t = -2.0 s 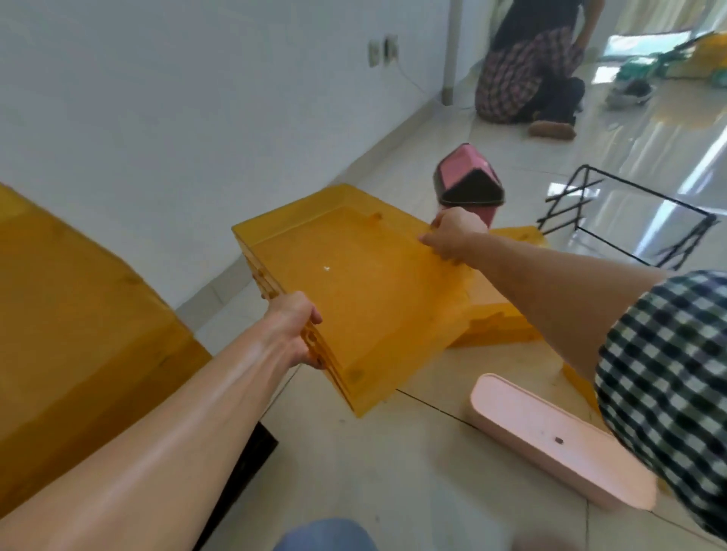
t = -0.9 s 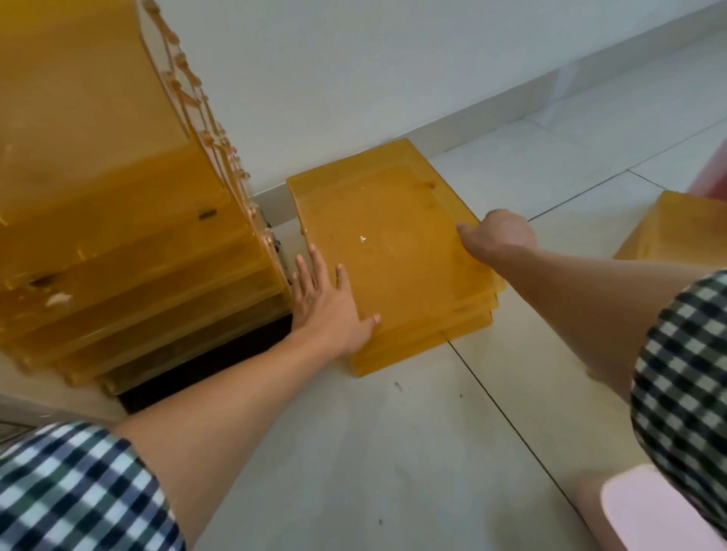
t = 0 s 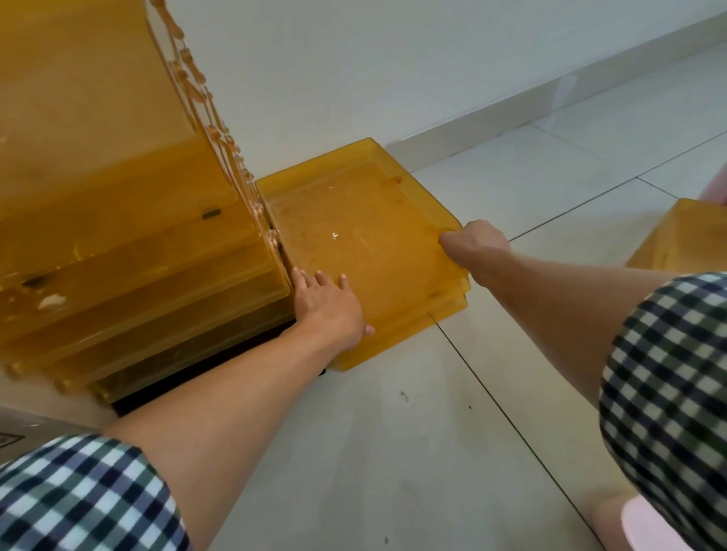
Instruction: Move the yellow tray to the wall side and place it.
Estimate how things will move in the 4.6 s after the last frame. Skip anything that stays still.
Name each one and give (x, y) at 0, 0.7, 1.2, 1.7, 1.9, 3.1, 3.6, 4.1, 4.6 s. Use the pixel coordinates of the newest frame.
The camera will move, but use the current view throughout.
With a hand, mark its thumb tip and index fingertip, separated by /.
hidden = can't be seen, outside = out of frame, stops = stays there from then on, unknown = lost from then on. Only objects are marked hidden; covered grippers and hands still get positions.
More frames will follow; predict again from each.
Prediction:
yellow tiered tray with white speck: (363, 250) (364, 253) (395, 342) stops
yellow tiered tray, scuffed: (687, 239) (687, 239) (687, 239) outside outside (641, 324) (644, 267) (640, 312) (633, 320)
left hand: (373, 324)/(340, 269) (367, 330)/(337, 271) (564, 286)/(529, 249) (661, 315)/(650, 276) (615, 297)/(607, 299) (580, 340)/(584, 315) (553, 276)/(578, 257) (547, 320)/(573, 305) (569, 318)/(544, 321)
right hand: (448, 240)/(457, 249) (441, 247)/(454, 251) (636, 193)/(644, 193) outside outside outside outside outside outside

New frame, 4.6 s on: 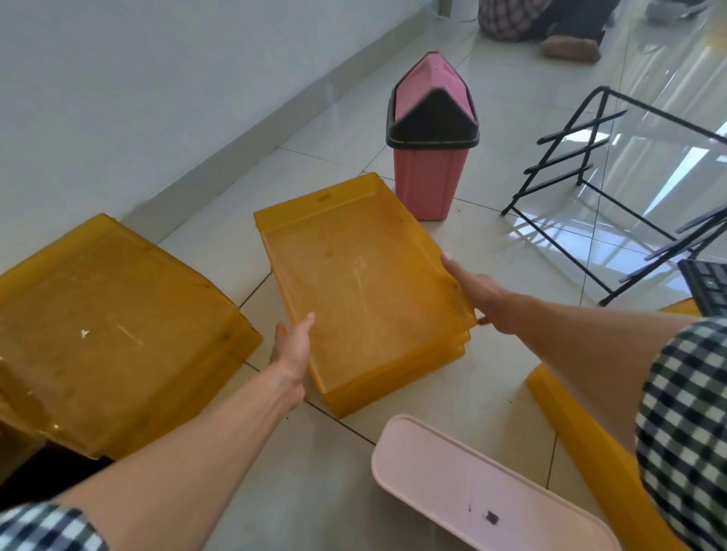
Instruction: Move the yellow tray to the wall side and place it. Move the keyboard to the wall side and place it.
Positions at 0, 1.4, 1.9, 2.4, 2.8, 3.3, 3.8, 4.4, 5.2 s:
yellow tiered tray, scuffed: (363, 290) (150, 175) (35, 275) (39, 285) (19, 285) (12, 286) outside outside hidden
left hand: (311, 312)/(308, 320) (62, 221)/(90, 228) outside outside (93, 361)/(54, 281) (14, 348)/(44, 285) (70, 347)/(24, 281) (188, 306)/(161, 240) (601, 366)/(575, 307)
right hand: (440, 253)/(455, 280) (292, 148)/(304, 167) (175, 193)/(200, 202) (181, 201)/(198, 205) (162, 210)/(185, 212) (155, 215)/(190, 235) (154, 211)/(199, 237) (215, 206)/(243, 244) (712, 240)/(726, 245)

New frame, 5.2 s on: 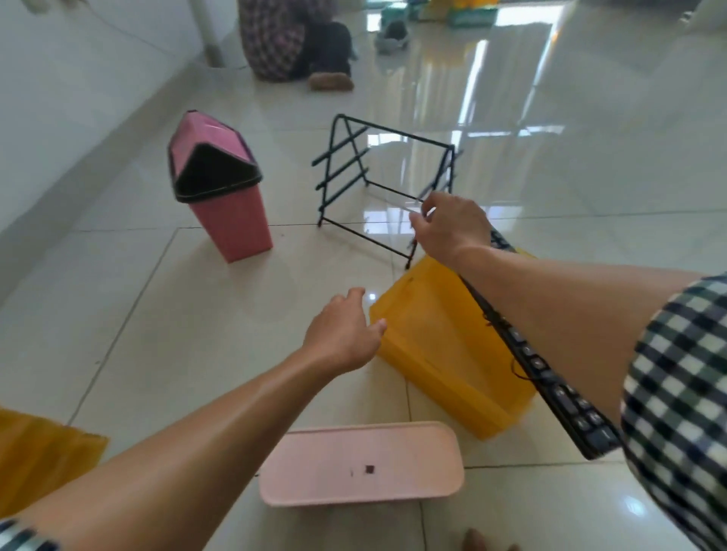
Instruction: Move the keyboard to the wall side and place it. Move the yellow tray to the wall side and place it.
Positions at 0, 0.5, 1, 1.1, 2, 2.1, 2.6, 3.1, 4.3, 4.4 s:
yellow tiered tray, glossy: (452, 347) (452, 347) (452, 347) (452, 347) (452, 347) (452, 347) (452, 347) (442, 311) (354, 309) (344, 309)
black keyboard: (534, 352) (530, 330) (647, 332) (674, 359) (638, 473) (637, 473) (623, 507) stops
left hand: (386, 316)/(360, 282) (411, 323)/(382, 287) (478, 345)/(436, 297) (553, 369)/(528, 318) (564, 495)/(580, 471) (566, 489)/(565, 458) (525, 384)/(523, 435) (389, 381)/(384, 379) (339, 346)/(314, 343) (301, 343)/(289, 340)
right hand: (410, 207)/(424, 207) (469, 317)/(514, 255) (577, 293)/(678, 267) (608, 312)/(723, 305) (616, 440)/(688, 438) (600, 460)/(603, 451) (578, 284)/(615, 285) (532, 312)/(546, 289) (434, 280)/(448, 255) (420, 273)/(436, 272)

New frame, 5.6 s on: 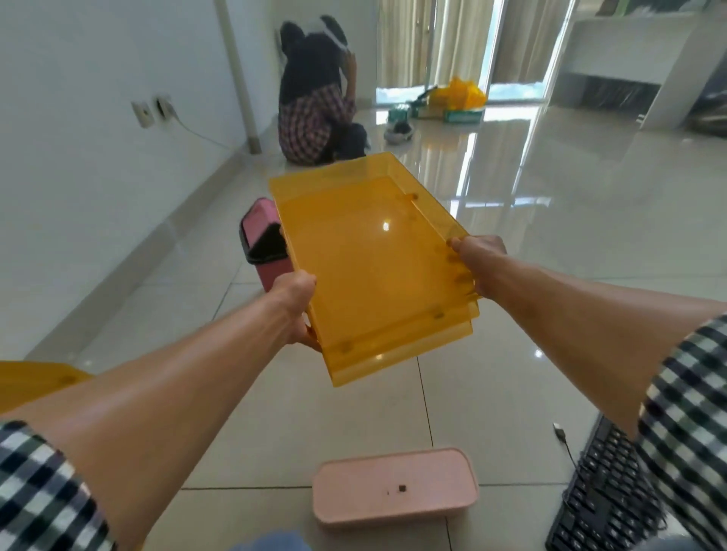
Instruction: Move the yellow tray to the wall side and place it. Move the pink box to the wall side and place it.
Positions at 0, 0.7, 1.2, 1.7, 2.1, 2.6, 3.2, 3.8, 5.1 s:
yellow tiered tray, glossy: (375, 264) (151, 307) outside outside outside outside outside stops
pink oblong box: (395, 486) (395, 486) (395, 486) (395, 486) (395, 486) (395, 486) (395, 486) (395, 486) (363, 450)

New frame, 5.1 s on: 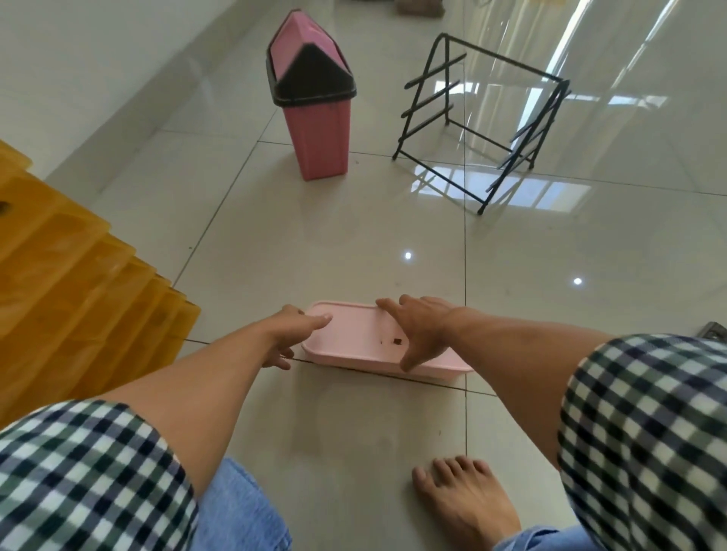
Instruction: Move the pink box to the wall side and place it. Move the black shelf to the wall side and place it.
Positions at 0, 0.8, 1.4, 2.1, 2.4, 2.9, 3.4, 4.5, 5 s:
pink oblong box: (389, 341) outside hidden outside outside outside outside stops
left hand: (332, 314)/(305, 321) outside unknown
right hand: (398, 371)/(378, 301) outside unknown

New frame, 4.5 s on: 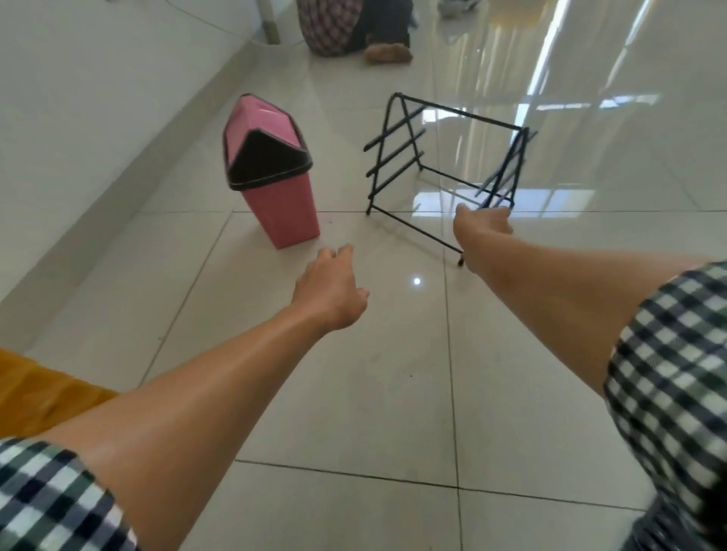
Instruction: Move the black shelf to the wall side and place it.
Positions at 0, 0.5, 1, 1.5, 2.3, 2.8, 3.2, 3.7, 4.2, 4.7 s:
black wire shelf rack: (449, 168) (438, 171) (432, 199) (421, 263) (354, 346) (232, 469) outside outside outside outside
left hand: (367, 286)/(344, 239) (469, 245)/(451, 206) (470, 230)/(458, 217) (442, 308)/(422, 311) (370, 456)/(349, 457) outside outside outside outside outside
right hand: (464, 205)/(494, 214) (490, 159)/(503, 168) (495, 191)/(481, 208) (444, 228)/(457, 239) (360, 363)/(365, 367) outside/(201, 545) outside outside outside outside

